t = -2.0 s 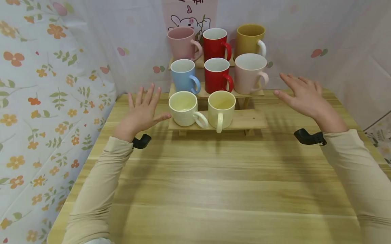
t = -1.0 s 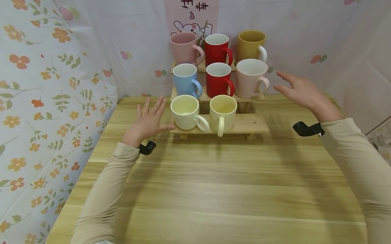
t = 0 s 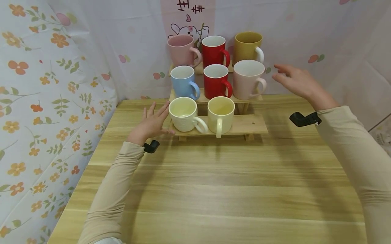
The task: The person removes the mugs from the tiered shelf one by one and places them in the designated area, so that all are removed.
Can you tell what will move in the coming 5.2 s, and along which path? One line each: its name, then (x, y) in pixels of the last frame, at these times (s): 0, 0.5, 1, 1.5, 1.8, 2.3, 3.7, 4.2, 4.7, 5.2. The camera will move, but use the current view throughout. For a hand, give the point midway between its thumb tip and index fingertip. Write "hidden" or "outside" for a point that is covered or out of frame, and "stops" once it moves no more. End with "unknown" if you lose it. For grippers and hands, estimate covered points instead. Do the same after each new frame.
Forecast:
mustard yellow mug with white handle: (248, 47) (248, 47) (248, 47) (247, 46) (247, 46) (248, 46) (271, 83) (263, 87) (254, 86) (254, 84)
right hand: (277, 67) (274, 61) (265, 55) (259, 57) (258, 57) (265, 56) (281, 95) (270, 100) (265, 100) (265, 98)

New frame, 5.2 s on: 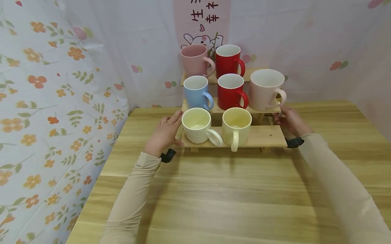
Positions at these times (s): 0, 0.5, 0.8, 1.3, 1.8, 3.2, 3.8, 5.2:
red mug with white inside: (228, 60) (228, 60) (228, 60) (228, 60) (228, 60) (228, 60) (228, 60) (233, 53)
right hand: (282, 107) (285, 107) (295, 102) (303, 85) (296, 66) (252, 60) (241, 61) (244, 54)

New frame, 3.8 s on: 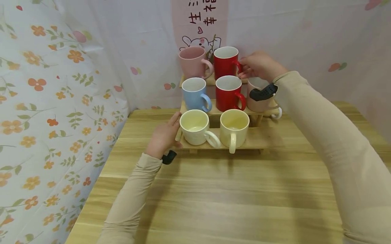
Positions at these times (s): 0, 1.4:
red mug with white inside: (226, 62) (231, 55)

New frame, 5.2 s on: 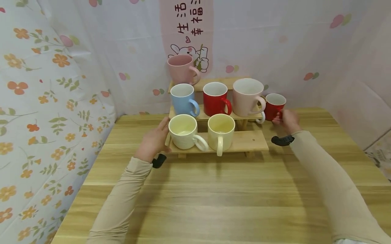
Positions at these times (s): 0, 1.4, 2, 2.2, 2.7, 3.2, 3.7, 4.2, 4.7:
right hand: (282, 111) (285, 103) (279, 81) (264, 63) (223, 62) (202, 68) (191, 73) (192, 71) (195, 65)

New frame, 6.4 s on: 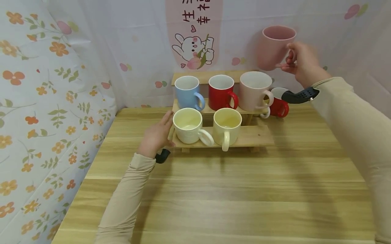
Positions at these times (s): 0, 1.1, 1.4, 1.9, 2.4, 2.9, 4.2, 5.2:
dusty pink mug: (275, 48) (320, 76) (317, 85) (311, 97) (307, 101) (309, 101) (315, 98) (315, 98)
right hand: (290, 48) (330, 80) (327, 89) (320, 100) (312, 105) (311, 106) (312, 102) (277, 92)

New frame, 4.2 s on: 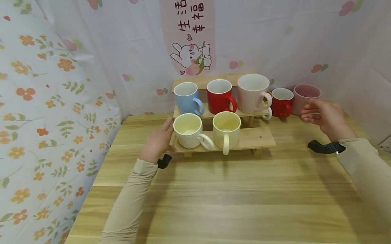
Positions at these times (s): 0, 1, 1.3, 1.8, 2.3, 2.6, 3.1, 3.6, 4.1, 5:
large pale pink mug with white inside: (252, 93) (252, 93) (252, 93) (253, 93) (261, 92) (272, 90) (290, 97) (288, 108) (285, 111) (277, 113)
right hand: (310, 101) (273, 93) (265, 95) (267, 98) (277, 98) (289, 97) (305, 104) (300, 116) (297, 118) (285, 122)

